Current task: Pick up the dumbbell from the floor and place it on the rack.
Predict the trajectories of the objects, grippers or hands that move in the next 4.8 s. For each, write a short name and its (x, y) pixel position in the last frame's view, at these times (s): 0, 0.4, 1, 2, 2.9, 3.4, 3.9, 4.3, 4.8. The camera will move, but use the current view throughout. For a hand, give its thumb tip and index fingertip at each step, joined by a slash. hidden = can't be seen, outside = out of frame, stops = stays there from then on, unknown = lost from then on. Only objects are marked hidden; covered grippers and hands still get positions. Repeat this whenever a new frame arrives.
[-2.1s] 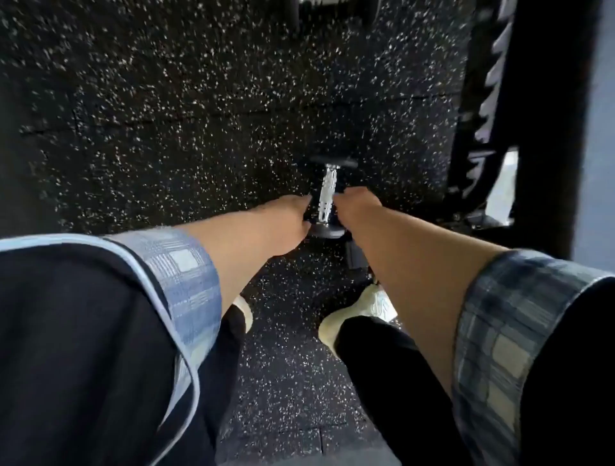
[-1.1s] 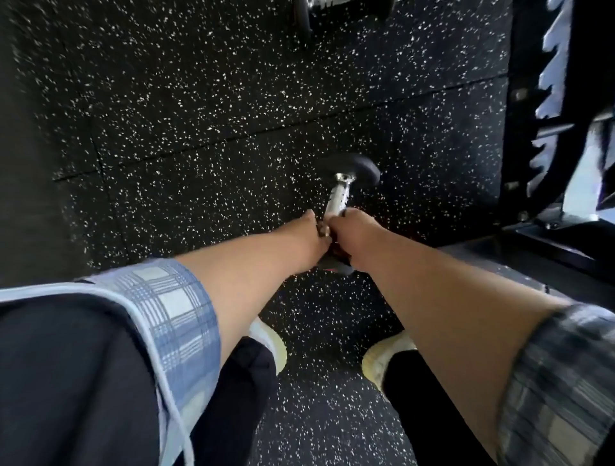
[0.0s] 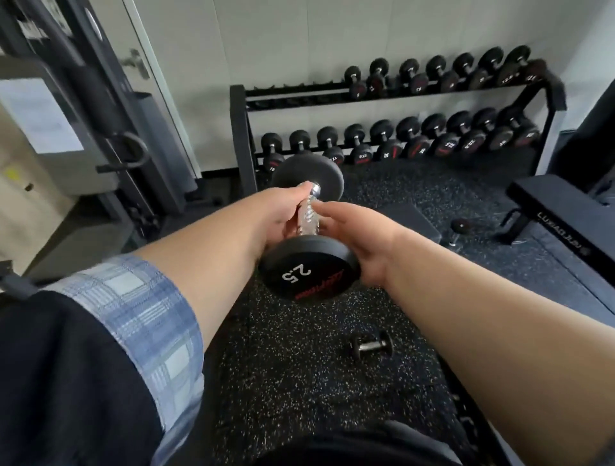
black 2.5 dumbbell with chrome handle: (307, 223) (301, 159) (266, 83) (283, 52) (254, 48) (257, 57) (264, 83) stops
left hand: (308, 185)/(321, 207) (304, 143)/(306, 154) (269, 83)/(275, 89) (287, 46)/(284, 52) (257, 48)/(257, 44) (260, 61)/(262, 56) (265, 88)/(267, 84) (264, 90)/(267, 88) (260, 97)/(260, 95)
right hand: (306, 209)/(287, 231) (318, 178)/(309, 157) (273, 81)/(271, 73) (290, 53)/(288, 50) (256, 47)/(255, 44) (259, 60)/(257, 58) (268, 88)/(263, 88) (266, 97)/(262, 92) (268, 95)/(269, 96)

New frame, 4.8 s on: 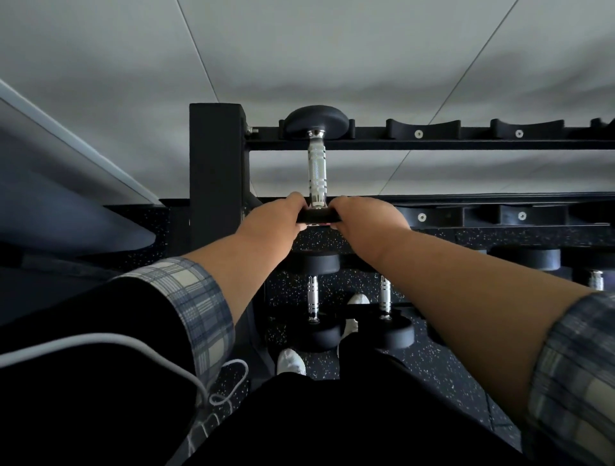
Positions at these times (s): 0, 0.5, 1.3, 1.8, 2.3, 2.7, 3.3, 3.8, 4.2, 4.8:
black 2.5 dumbbell with chrome handle: (317, 167) (320, 177) (320, 177) (317, 185) (319, 178) (324, 187) (438, 275) stops
left hand: (304, 222)/(303, 211) (275, 233)/(297, 196) (353, 309)/(356, 267) (306, 227)/(318, 207) (302, 224)/(300, 213) (294, 233)/(297, 214) outside outside outside outside
right hand: (335, 220)/(335, 214) (374, 239)/(377, 204) (603, 417)/(606, 353) (349, 251)/(356, 225) (340, 218)/(340, 211) (341, 225)/(338, 207) outside outside outside outside

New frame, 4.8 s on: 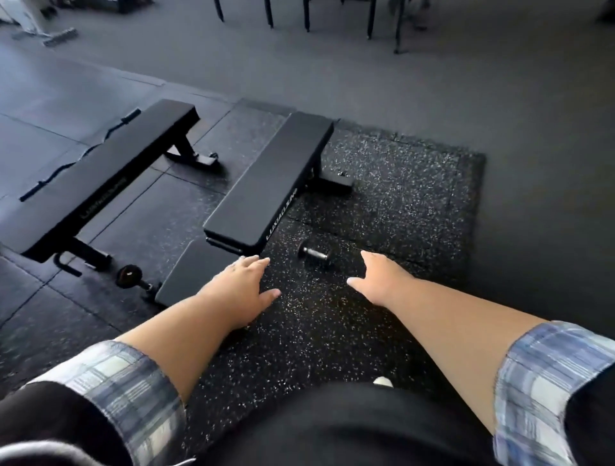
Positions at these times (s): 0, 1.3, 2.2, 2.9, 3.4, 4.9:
black 2.5 dumbbell with chrome handle: (316, 254) (316, 254) (313, 250) (292, 156) (210, 86) outside
left hand: (280, 287)/(266, 252) (302, 254)/(306, 243) (311, 252)/(315, 251) (292, 164)/(297, 161) (216, 93)/(217, 89) outside
right hand: (347, 276)/(365, 248) (325, 253)/(332, 244) (327, 251)/(326, 240) (314, 152)/(318, 144) (237, 78)/(242, 63) (137, 396)/outside

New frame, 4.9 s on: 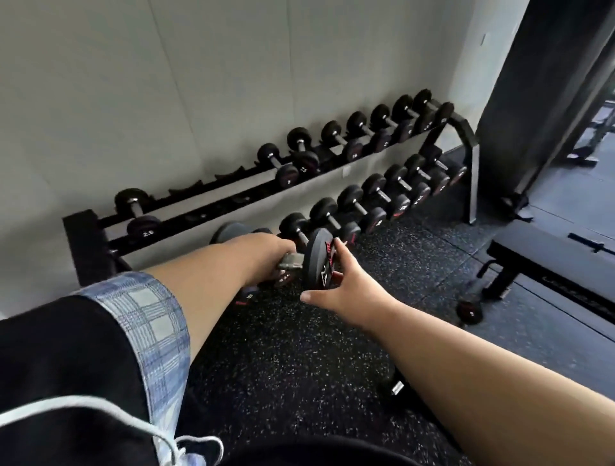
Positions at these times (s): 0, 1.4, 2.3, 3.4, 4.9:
black 2.5 dumbbell with chrome handle: (279, 259) (187, 157) (191, 170) (191, 181) (191, 163)
left hand: (278, 273)/(287, 269) (191, 173)/(198, 169) (197, 183)/(200, 184) (194, 209)/(193, 202) (241, 172)/(245, 168)
right hand: (298, 298)/(334, 236) (194, 163)/(217, 153) (195, 183)/(209, 176) (213, 202)/(200, 197) (278, 179)/(286, 182)

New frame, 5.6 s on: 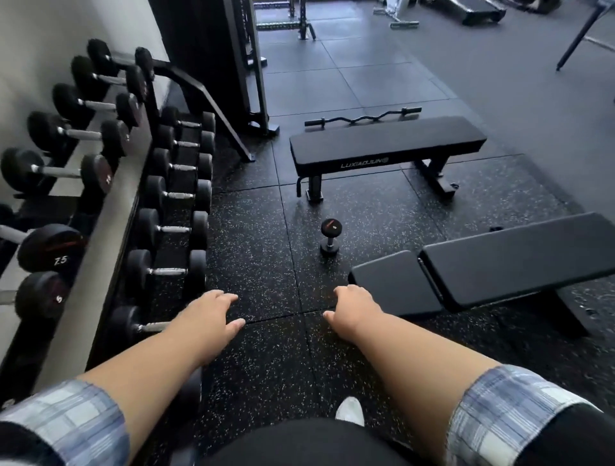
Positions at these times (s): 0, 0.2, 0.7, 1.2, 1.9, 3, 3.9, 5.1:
black 5 dumbbell with chrome handle: (331, 237) (331, 237) (331, 237) (331, 237) (331, 237) (331, 231) (291, 180) (101, 147)
left hand: (244, 318)/(235, 292) (287, 276)/(278, 252) (316, 223)/(307, 202) (296, 171)/(294, 158) (302, 164)/(294, 159) (328, 228)/(326, 232) (287, 172)/(285, 180) (122, 183)/(147, 194)
right hand: (323, 310)/(338, 291) (349, 276)/(366, 255) (360, 228)/(373, 217) (330, 177)/(344, 174) (329, 166)/(333, 163) (331, 226)/(335, 227) (293, 172)/(293, 177) (91, 127)/(86, 139)

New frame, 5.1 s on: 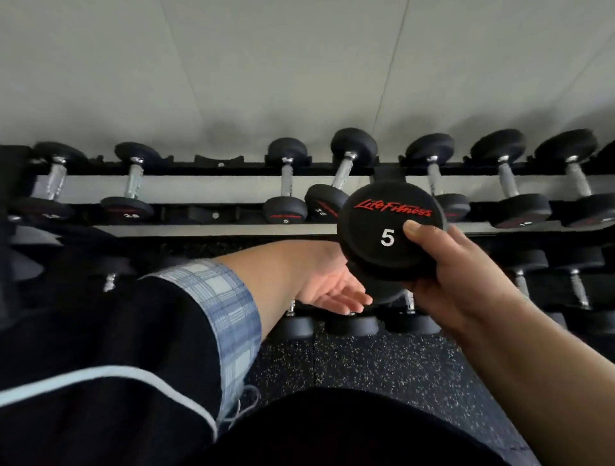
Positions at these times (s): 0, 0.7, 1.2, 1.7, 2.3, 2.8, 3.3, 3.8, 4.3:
black 5 dumbbell with chrome handle: (389, 240) (182, 123) (189, 150) (214, 166) (214, 176) stops
black 7.5 dumbbell with chrome handle: (342, 175) (342, 175) (342, 175) (342, 175) (342, 175) (342, 175) (346, 173) (357, 170) (365, 177)
right hand: (404, 227)/(394, 221) (182, 109)/(193, 114) (183, 173)/(192, 158) (217, 201)/(220, 189) (221, 212)/(225, 197) (362, 158)/(364, 168) (339, 221)/(345, 200) (377, 203)/(372, 194) (387, 214)/(380, 202)

